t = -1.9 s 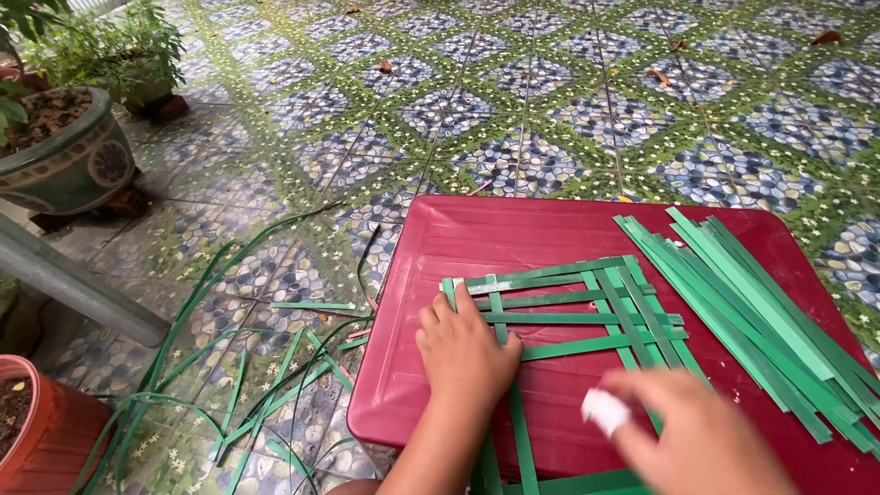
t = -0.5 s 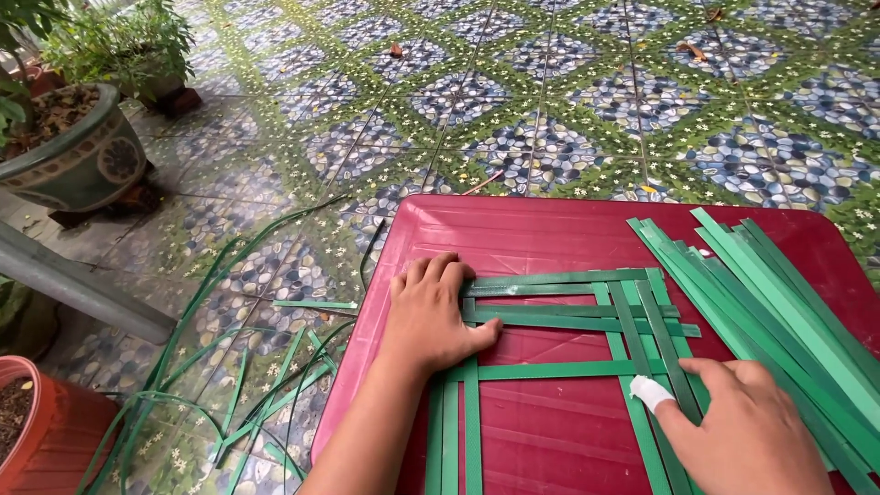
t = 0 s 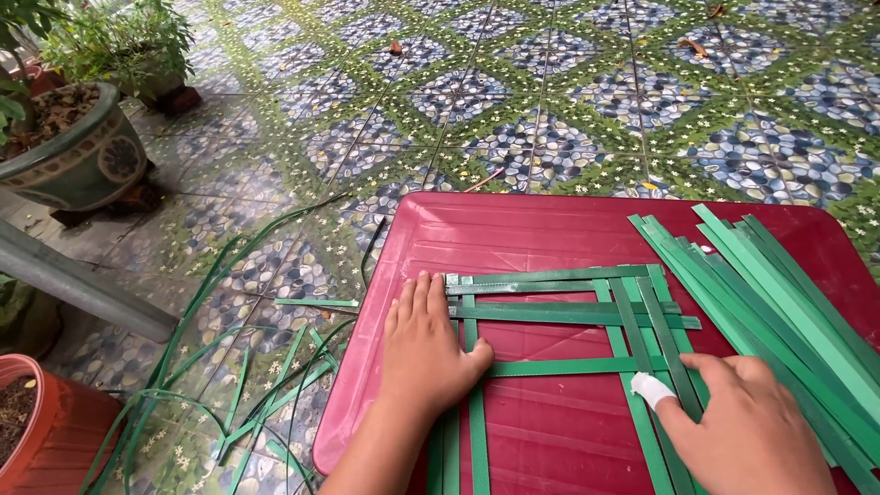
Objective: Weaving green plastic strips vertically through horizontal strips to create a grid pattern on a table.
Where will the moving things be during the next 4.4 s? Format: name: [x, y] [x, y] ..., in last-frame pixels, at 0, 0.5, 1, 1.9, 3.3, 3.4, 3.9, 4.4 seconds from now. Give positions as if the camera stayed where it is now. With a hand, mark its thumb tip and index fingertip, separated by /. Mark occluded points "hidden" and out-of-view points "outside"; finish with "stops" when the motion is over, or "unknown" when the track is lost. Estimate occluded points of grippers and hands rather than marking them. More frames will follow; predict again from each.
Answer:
woven green strip frame: [571, 389] [566, 391] [564, 394] [566, 392] [551, 382] stops
left hand: [485, 340]/[441, 274] [471, 327]/[436, 276] [463, 310]/[428, 270] [557, 364]/[538, 306] [586, 367]/[564, 312] [585, 367]/[562, 310] [585, 366]/[556, 307] [582, 364]/[543, 308]
right hand: [659, 391]/[690, 360] [656, 393]/[687, 362] [656, 391]/[685, 362] [660, 391]/[683, 363] [635, 362]/[648, 316] [630, 362]/[646, 311] stops

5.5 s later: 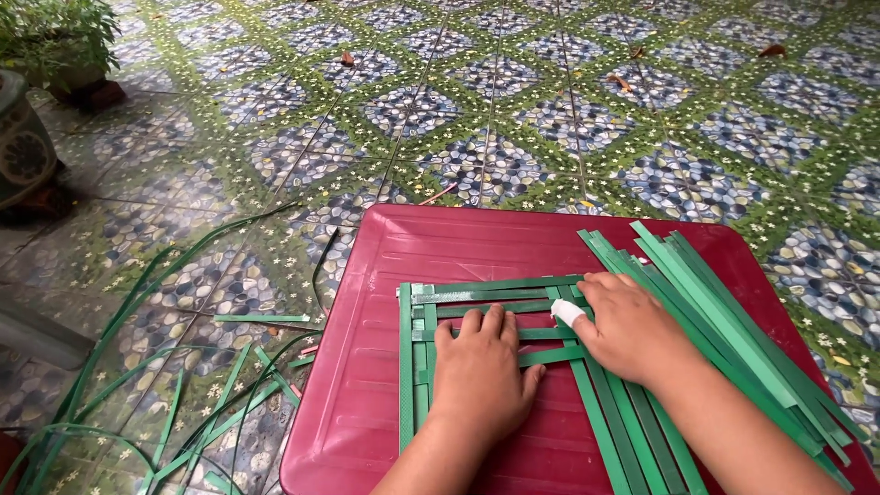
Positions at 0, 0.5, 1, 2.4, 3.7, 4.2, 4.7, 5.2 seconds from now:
left hand: [544, 365]/[510, 314] [544, 371]/[513, 312] [487, 365]/[504, 344] [568, 400]/[541, 335] [560, 389]/[535, 328] [558, 388]/[536, 328] [557, 387]/[535, 331] [551, 383]/[534, 330]
right hand: [577, 316]/[581, 286] [653, 315]/[638, 290] [667, 345]/[654, 334] [635, 364]/[622, 349] [631, 366]/[619, 355] [634, 369]/[617, 354] stops

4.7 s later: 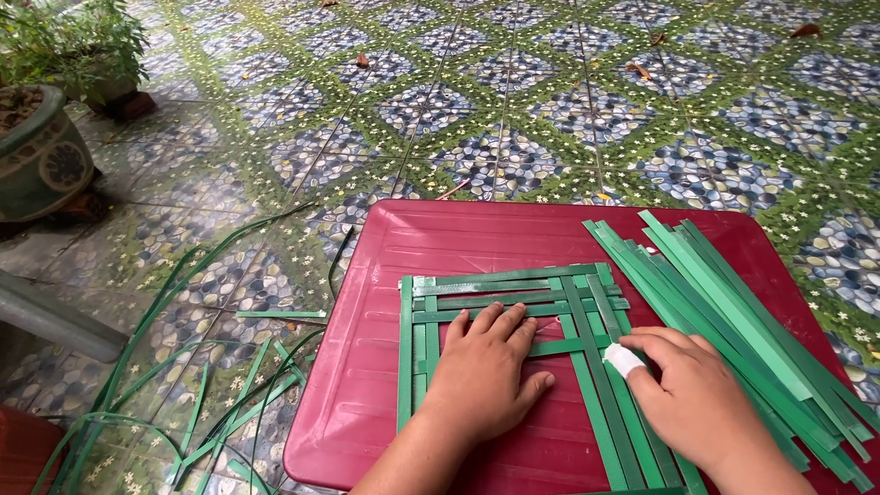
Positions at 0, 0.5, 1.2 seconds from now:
left hand: [553, 375]/[533, 320] [547, 371]/[532, 319] [521, 351]/[509, 308]

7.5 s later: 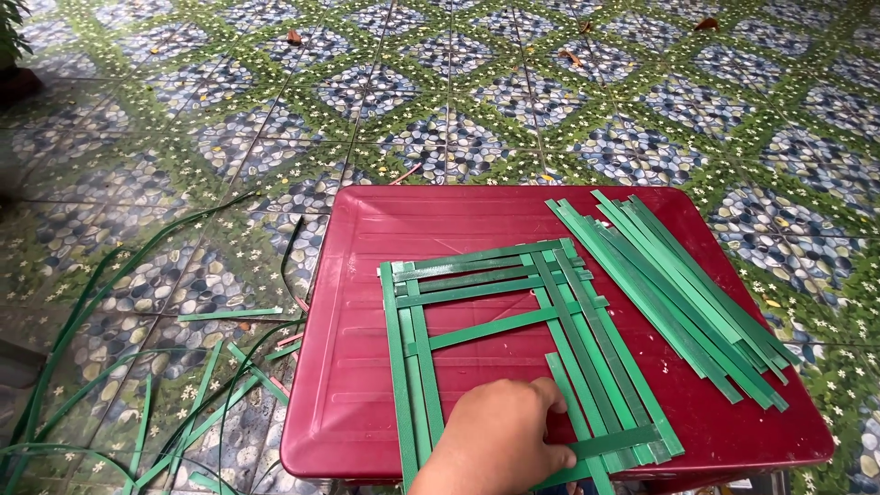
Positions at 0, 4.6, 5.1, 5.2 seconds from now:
green plastic strip: [495, 327] [365, 293] [357, 296] [357, 296]
left hand: [565, 460]/[554, 414] [410, 323]/[380, 317] [424, 307]/[394, 296] [423, 300]/[408, 299]
right hand: outside/[786, 452] [784, 462]/[770, 415] [625, 295]/[621, 290] [627, 291]/[619, 291]

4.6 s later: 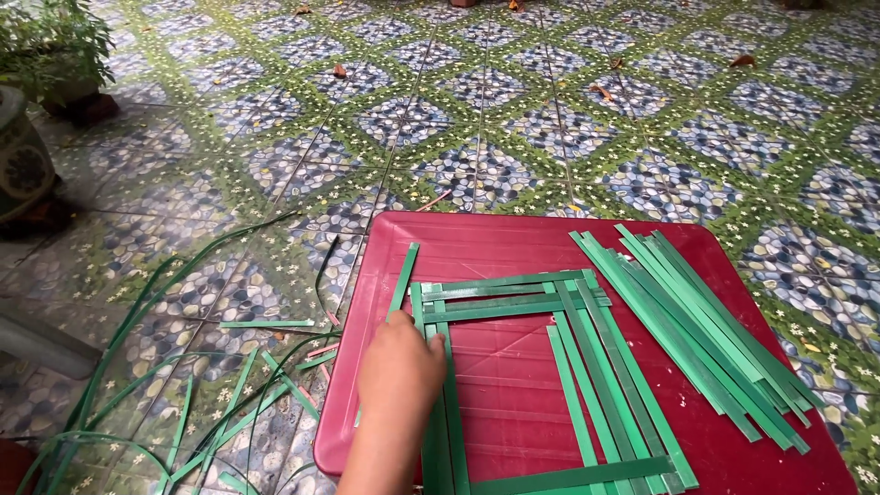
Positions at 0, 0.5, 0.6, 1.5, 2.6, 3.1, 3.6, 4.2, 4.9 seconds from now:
woven green strip frame: [529, 378] [541, 369] [534, 363] [537, 339] [538, 346] stops
left hand: [435, 339]/[408, 332] [450, 325]/[422, 313] [449, 319]/[435, 317] [437, 294]/[448, 302] [434, 298]/[450, 305] [435, 298]/[456, 309] [439, 301]/[458, 309] [437, 299]/[440, 300] [438, 309]/[411, 303]
right hand: outside/[803, 462] [642, 324]/[639, 320] [644, 321]/[638, 321] [646, 318]/[636, 314] [649, 315]/[643, 307] stops

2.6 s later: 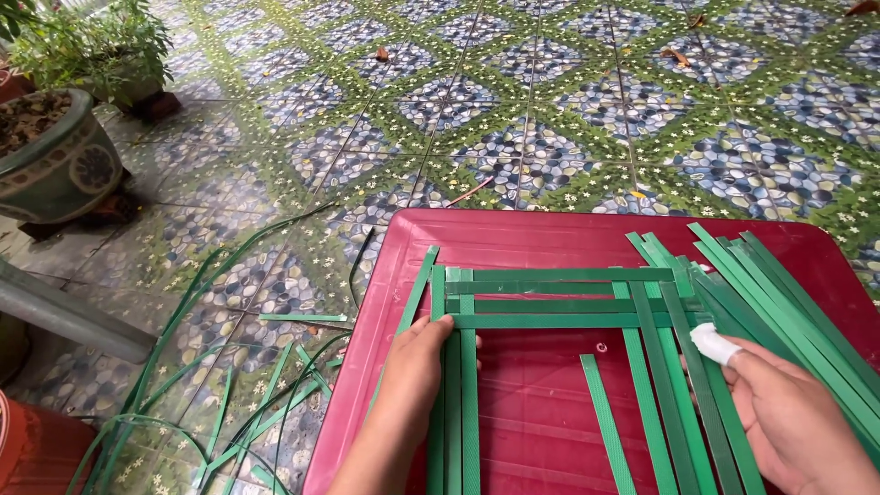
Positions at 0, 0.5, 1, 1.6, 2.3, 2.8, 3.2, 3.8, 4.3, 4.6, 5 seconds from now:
left hand: [448, 321]/[468, 329] [449, 321]/[475, 335] [454, 324]/[478, 334] [452, 323]/[459, 320] [453, 333]/[428, 319] [454, 343]/[468, 330] [453, 340]/[455, 317] [453, 339]/[468, 320] [453, 338]/[468, 322] [455, 334]/[469, 318] [456, 331]/[444, 316]

